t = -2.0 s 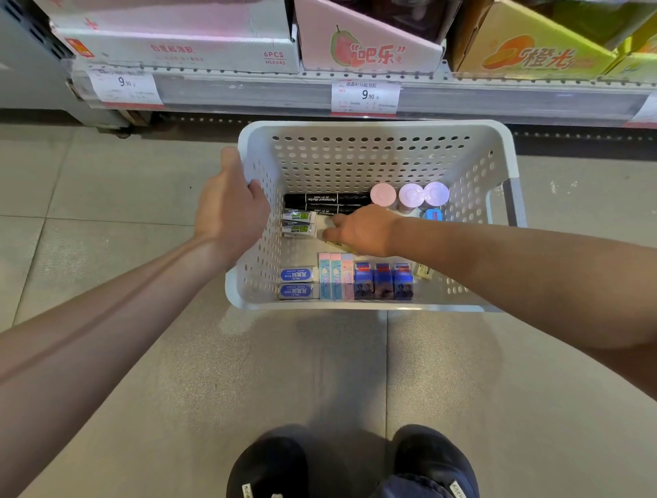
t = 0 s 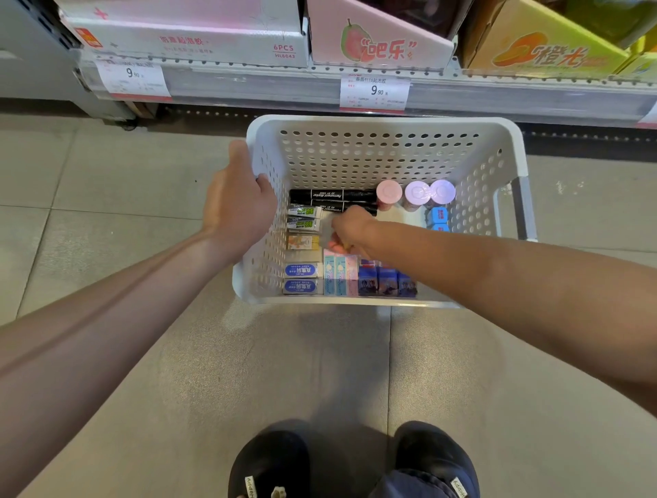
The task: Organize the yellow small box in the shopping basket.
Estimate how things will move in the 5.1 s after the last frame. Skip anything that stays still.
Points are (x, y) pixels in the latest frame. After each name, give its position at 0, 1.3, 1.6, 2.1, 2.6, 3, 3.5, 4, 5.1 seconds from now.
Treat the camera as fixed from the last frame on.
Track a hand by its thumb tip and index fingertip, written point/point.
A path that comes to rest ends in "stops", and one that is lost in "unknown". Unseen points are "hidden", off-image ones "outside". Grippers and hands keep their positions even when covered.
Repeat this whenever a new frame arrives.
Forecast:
small yellow box: hidden (366, 229) (366, 229) (358, 228) (348, 228) (304, 241) (302, 239) (307, 236) (307, 236)
right hand: (338, 229)/(335, 232) (307, 248)/(318, 240) (311, 248)/(319, 241) (354, 221)/(352, 225) (369, 230)/(370, 227) (325, 248)/(328, 238) (314, 245)/(318, 236) (396, 247)/(387, 247) (423, 256)/(412, 256)

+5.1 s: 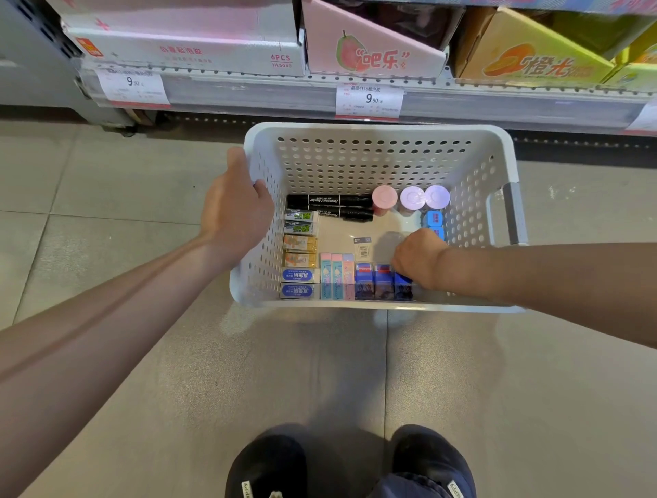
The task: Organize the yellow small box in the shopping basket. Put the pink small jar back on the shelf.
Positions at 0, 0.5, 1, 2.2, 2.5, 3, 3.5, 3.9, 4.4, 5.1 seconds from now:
white perforated plastic basket: (380, 218) (379, 217) (380, 217) (380, 217) (379, 218) (376, 221) (377, 219) (381, 180) hidden hidden
small yellow box: hidden (379, 251) (358, 251) (298, 258) stops
left hand: (255, 176)/(248, 165) (256, 175)/(249, 166) (256, 176)/(247, 166) (255, 176)/(248, 166) (255, 179)/(249, 170) (268, 239)/(274, 193) (259, 242)/(274, 195) (222, 196)/(247, 148) unknown
right hand: (418, 260)/(408, 260) (400, 249)/(378, 252) (351, 249)/(356, 246) (317, 249)/(310, 254) (350, 224)/(339, 217) (500, 241)/(493, 182) (490, 229)/(516, 158) (535, 202)/(568, 110) unknown

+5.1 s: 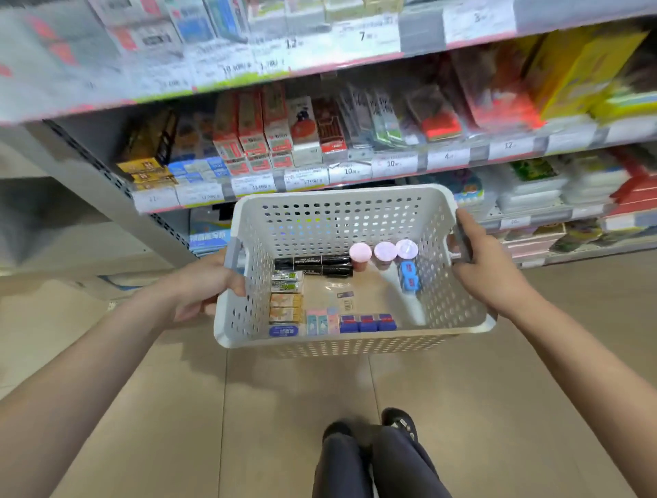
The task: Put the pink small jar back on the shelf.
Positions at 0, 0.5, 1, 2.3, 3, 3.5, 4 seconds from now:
white perforated plastic basket: (349, 271) (382, 212) (629, 133) outside outside outside outside
small pink jar: (360, 257) (360, 257) (360, 257) hidden outside outside outside
left hand: (244, 295)/(264, 270) (172, 216)/(233, 175) (413, 89)/(438, 44) outside outside outside outside
right hand: (460, 264)/(454, 206) (604, 190)/(607, 78) outside outside outside outside outside

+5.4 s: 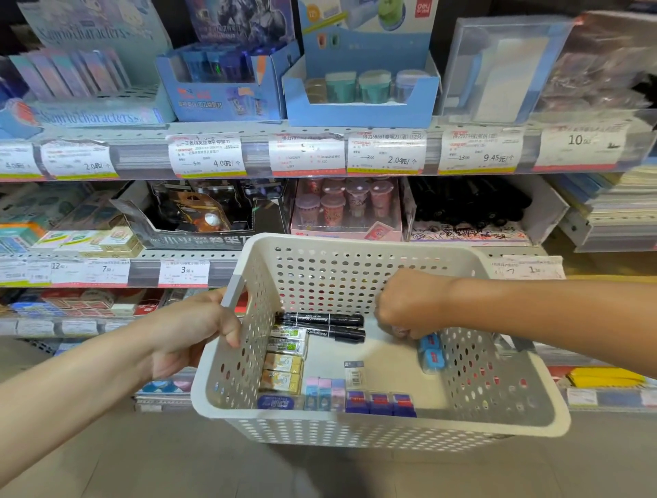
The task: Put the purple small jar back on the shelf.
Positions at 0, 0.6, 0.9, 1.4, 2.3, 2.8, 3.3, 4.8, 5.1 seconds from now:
white perforated plastic basket: (370, 339) (371, 342) (369, 344) (358, 349) (364, 345) (365, 345) (371, 345) stops
small purple jar: hidden (387, 323) (370, 270) (364, 205) (357, 210) stops
small purple jar: (418, 321) (418, 321) (418, 321) (418, 321) (418, 321) hidden hidden (396, 203) (389, 207)
left hand: (232, 347)/(271, 315) (229, 352)/(271, 316) (227, 354)/(268, 316) (215, 362)/(251, 323) (223, 358)/(260, 317) (227, 360)/(264, 314) (226, 355)/(266, 322) (235, 353)/(274, 317) (233, 355)/(271, 321)
right hand: (404, 325)/(403, 324) (381, 334)/(388, 307) (372, 272)/(365, 261) (370, 205)/(367, 197) (379, 209)/(356, 202) (398, 315)/(408, 317) (416, 323)/(410, 320) (402, 197)/(408, 201) (385, 209)/(376, 182)

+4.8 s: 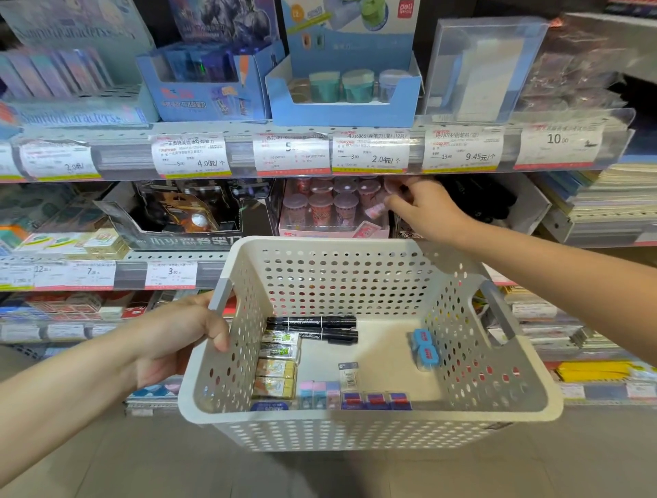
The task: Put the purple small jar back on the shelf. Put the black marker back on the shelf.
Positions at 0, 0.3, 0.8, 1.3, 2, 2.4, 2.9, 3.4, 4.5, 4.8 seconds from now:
white perforated plastic basket: (362, 342) (361, 343) (357, 343) (357, 343) (363, 349) (366, 346) (364, 345) (369, 342) (394, 345) (392, 346)
bunch of black markers: (313, 329) (313, 329) (313, 329) (313, 329) (300, 331) (301, 330) (316, 329) (333, 323) (435, 206) hidden
left hand: (220, 354)/(260, 317) (217, 356)/(258, 321) (211, 358)/(256, 320) (213, 354)/(255, 313) (225, 365)/(262, 329) (232, 361)/(268, 323) (230, 361)/(266, 326) (233, 356)/(266, 323) (256, 352)/(293, 317) (253, 358)/(291, 318)
right hand: (388, 197)/(394, 200) (372, 208)/(363, 182) (392, 204)/(371, 197) (391, 198)/(369, 187) (341, 333)/(331, 326) (339, 330)/(327, 319) (350, 332)/(336, 312) (369, 324)/(365, 316) (451, 220)/(443, 199) (455, 203)/(463, 195)

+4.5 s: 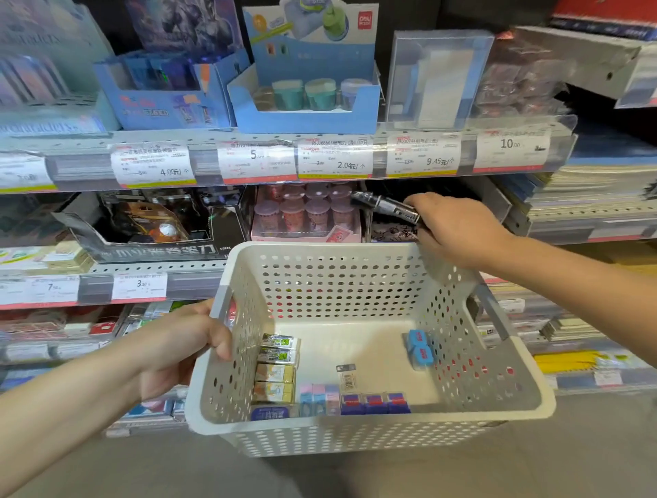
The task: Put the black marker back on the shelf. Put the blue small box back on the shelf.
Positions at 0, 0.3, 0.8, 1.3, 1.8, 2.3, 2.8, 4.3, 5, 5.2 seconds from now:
white perforated plastic basket: (363, 347) (361, 349) (359, 344) (358, 343) (356, 349) (341, 343) (314, 342) (161, 327) (62, 329) (65, 323)
left hand: (222, 363)/(263, 324) (219, 369)/(260, 326) (217, 367)/(258, 325) (215, 368)/(257, 319) (214, 369)/(255, 327) (193, 360)/(238, 319) (149, 363)/(214, 307) outside/(24, 280) outside outside
right hand: (416, 222)/(408, 202) (422, 205)/(429, 198) (400, 195)/(402, 192) (402, 201)/(403, 191) (399, 196)/(400, 182) (412, 234)/(406, 214) (430, 288)/(410, 224) (318, 235)/(287, 201) (215, 288)/(221, 287) (225, 301)/(228, 289)

